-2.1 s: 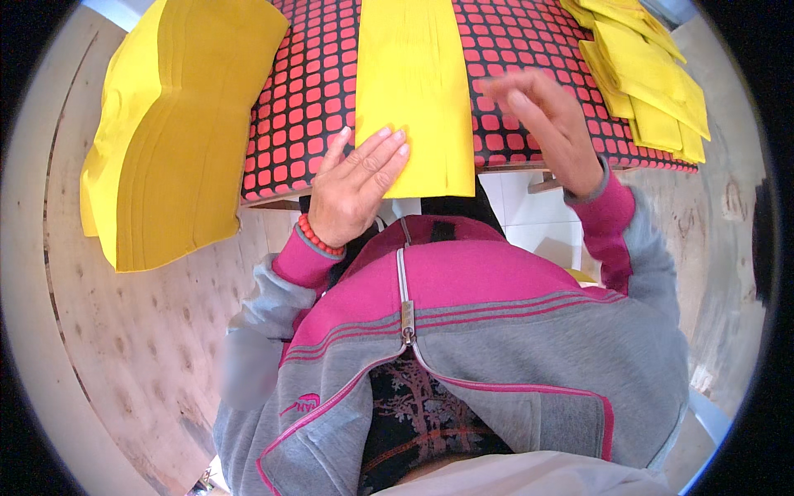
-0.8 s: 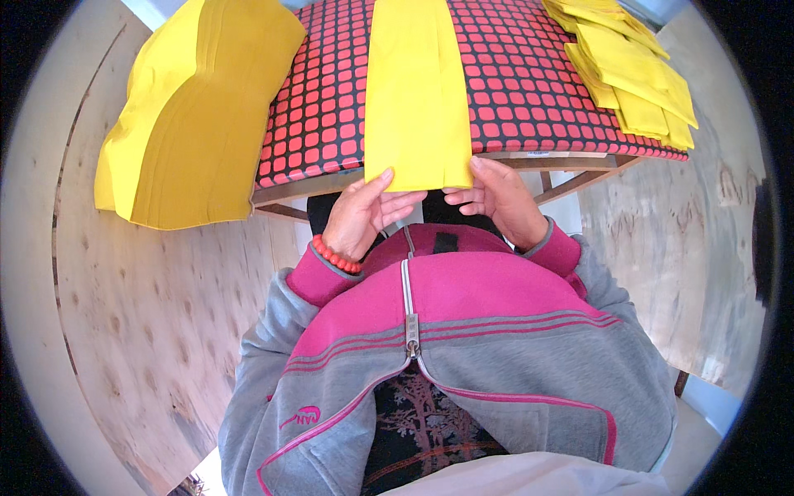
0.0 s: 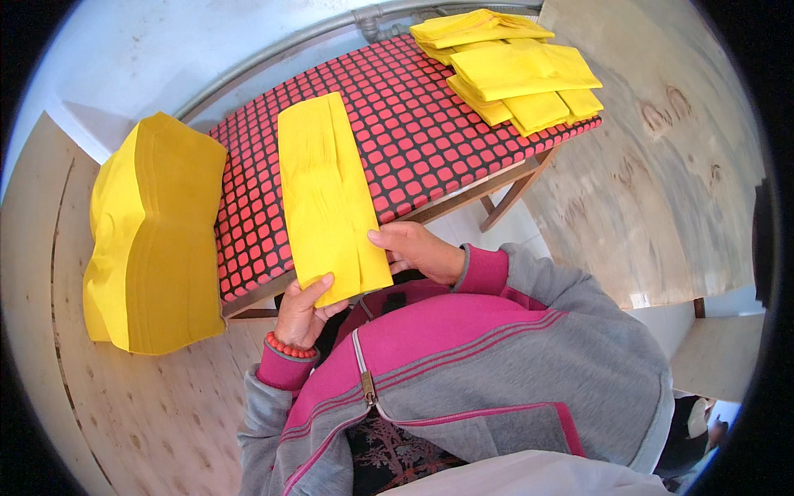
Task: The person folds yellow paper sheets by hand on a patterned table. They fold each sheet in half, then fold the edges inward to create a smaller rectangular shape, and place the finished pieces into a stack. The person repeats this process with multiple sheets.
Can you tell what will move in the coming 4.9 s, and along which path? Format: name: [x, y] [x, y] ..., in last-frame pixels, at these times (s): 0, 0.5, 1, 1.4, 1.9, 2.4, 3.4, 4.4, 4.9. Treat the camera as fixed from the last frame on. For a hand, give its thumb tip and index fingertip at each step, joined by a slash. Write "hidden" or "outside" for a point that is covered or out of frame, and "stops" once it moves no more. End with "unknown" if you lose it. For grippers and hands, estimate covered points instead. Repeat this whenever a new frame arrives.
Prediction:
folded yellow sheet bundle: [328, 192] [370, 178] [386, 172] [387, 169] [425, 214] [414, 211] [594, 6] [554, 51] [546, 41]
left hand: [327, 275]/[334, 262] [404, 243]/[415, 238] [435, 236]/[447, 238] [421, 226]/[441, 240] [406, 214]/[420, 207] [402, 220]/[404, 211] [380, 210]/[391, 200] [373, 224]/[382, 208] [371, 225]/[380, 208]
right hand: [370, 233]/[358, 249] [425, 249]/[406, 236] [454, 214]/[433, 214] [449, 208]/[441, 191] [514, 250]/[505, 222] [500, 234]/[486, 217] [610, 15]/[601, 9] [589, 85]/[585, 85] [595, 80]/[593, 78]

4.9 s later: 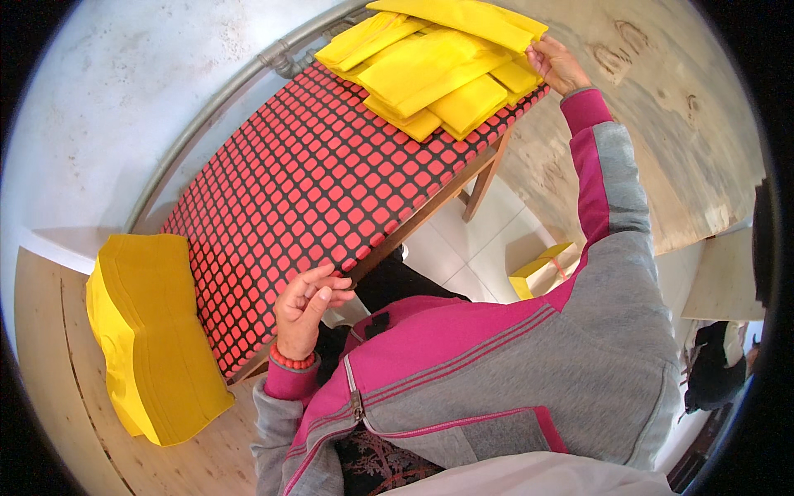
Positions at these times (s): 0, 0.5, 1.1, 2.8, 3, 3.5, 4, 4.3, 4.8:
left hand: [324, 287]/[329, 266] [322, 287]/[328, 265] [324, 289]/[329, 266] [246, 440]/[244, 432] [209, 463]/[203, 455] [148, 464]/[137, 450] [135, 428]/[133, 409] [140, 429]/[138, 413] [146, 433]/[141, 415]
right hand: [532, 42]/[529, 39] [531, 60]/[529, 60] [556, 63]/[552, 61] [296, 290]/[293, 279] [293, 291]/[289, 278] [291, 301]/[278, 285] [267, 417]/[266, 400] [124, 420]/[121, 421] [167, 419]/[153, 427]

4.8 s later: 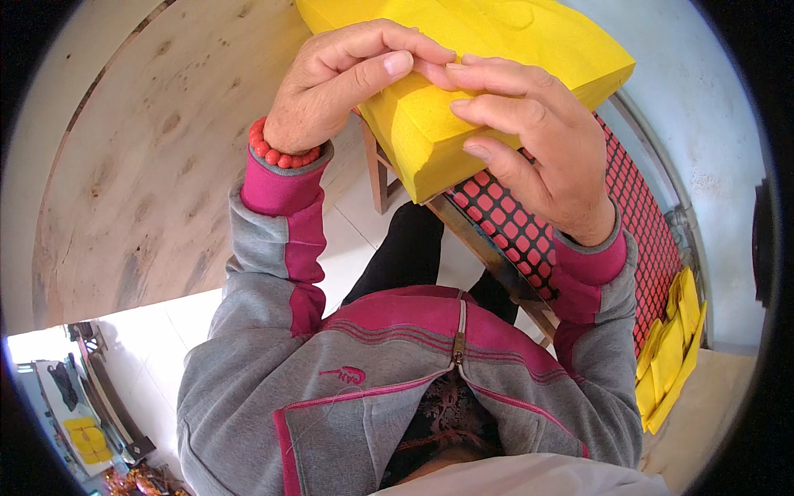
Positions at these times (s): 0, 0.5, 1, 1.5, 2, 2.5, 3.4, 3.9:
left hand: [398, 58]/[439, 56] [388, 55]/[420, 67] [387, 75]/[420, 83] [405, 97]/[420, 87] [398, 61]/[396, 48] [412, 83]/[412, 76] [402, 90]/[413, 82] [381, 55]/[381, 45]
right hand: [473, 143]/[464, 108] [479, 118]/[470, 100] [470, 115]/[471, 100] [474, 108]/[477, 95] [470, 113]/[476, 97] [473, 108]/[483, 92] [468, 117]/[478, 101] [468, 116]/[473, 102]

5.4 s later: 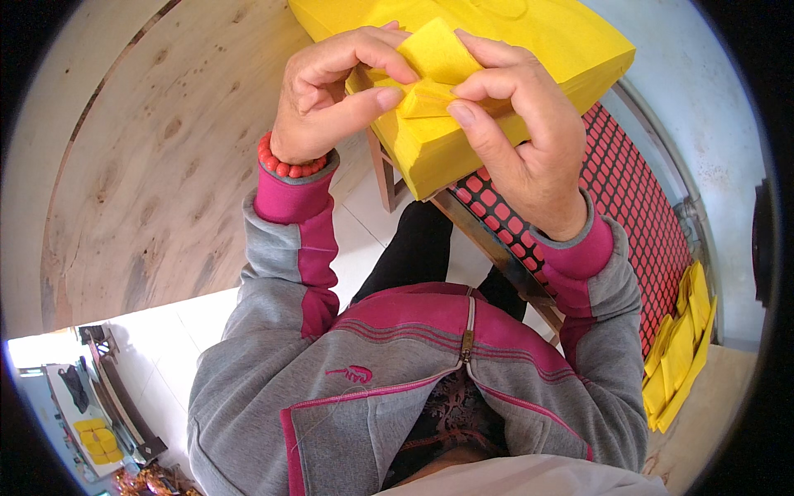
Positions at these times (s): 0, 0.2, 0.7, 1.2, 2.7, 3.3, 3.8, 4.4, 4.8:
bunch of unfolded yellow sheets: [459, 37] [462, 35] [458, 42] [395, 108] [468, 31] [466, 35] [452, 29] [458, 34] [458, 39]
left hand: [389, 96]/[405, 82] [396, 89]/[396, 82] [380, 60]/[372, 42] [316, 41]/[335, 26] [393, 62]/[432, 68] [382, 83]/[419, 84] [379, 91]/[414, 82] [404, 79]/[402, 73] [381, 62]/[382, 48]

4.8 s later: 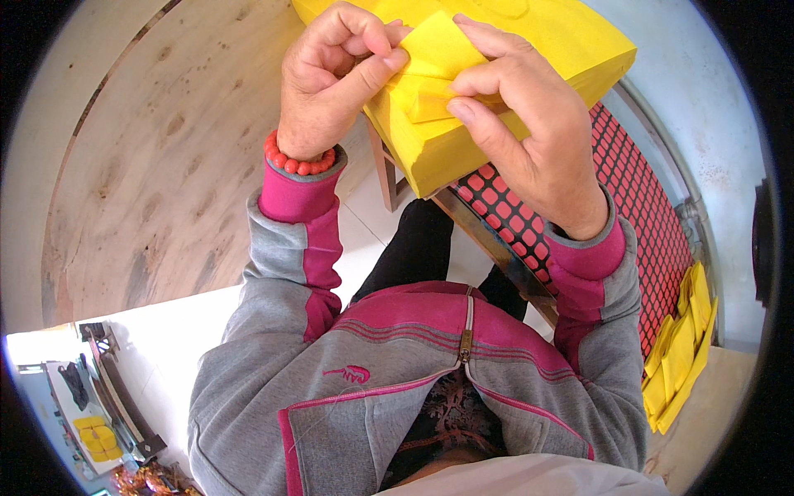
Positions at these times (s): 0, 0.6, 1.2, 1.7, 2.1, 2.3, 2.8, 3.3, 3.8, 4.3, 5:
bunch of unfolded yellow sheets: [459, 37] [458, 35] [454, 36] [455, 37] [454, 41] [454, 38] [456, 39] [454, 40] [455, 40] [453, 40] [405, 119]
left hand: [383, 59]/[384, 46] [382, 59]/[382, 45] [389, 80]/[402, 72] [372, 57]/[381, 49] [384, 86]/[409, 74] [390, 77]/[395, 69] [384, 69]/[393, 56] [385, 78]/[394, 64] [369, 64]/[375, 54] [380, 99]/[403, 80] [358, 66]/[380, 49]
right hand: [467, 105]/[470, 87] [465, 102]/[480, 77] [455, 102]/[471, 81] [455, 99]/[468, 75] [455, 99]/[467, 81] [457, 99]/[473, 77] [457, 103]/[467, 82] [455, 101]/[475, 78] [454, 103]/[470, 85] [456, 102]/[475, 87] [476, 330]/[470, 319]

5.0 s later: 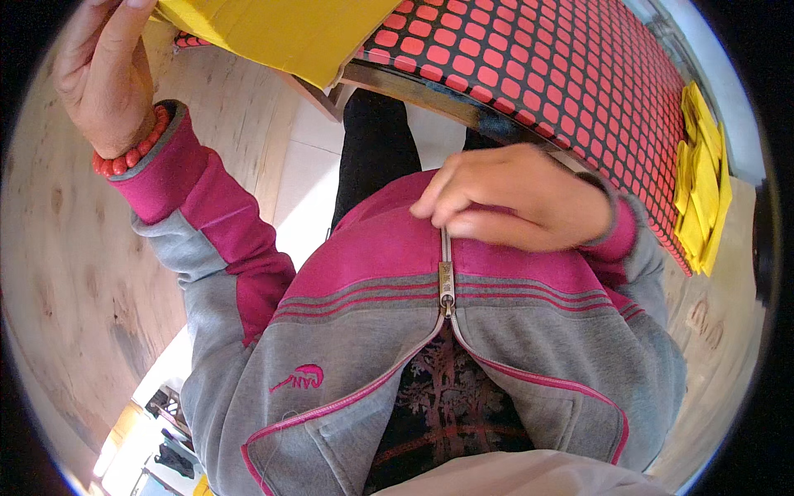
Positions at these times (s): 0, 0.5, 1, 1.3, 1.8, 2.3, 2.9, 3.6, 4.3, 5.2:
left hand: [131, 9]/outside [126, 8]/outside outside outside outside outside [162, 0]/outside outside outside outside
right hand: [467, 221]/[452, 209] [470, 90]/[472, 72] [473, 86]/[481, 65] [466, 99]/[477, 78] [444, 128]/[471, 97] outside outside unknown

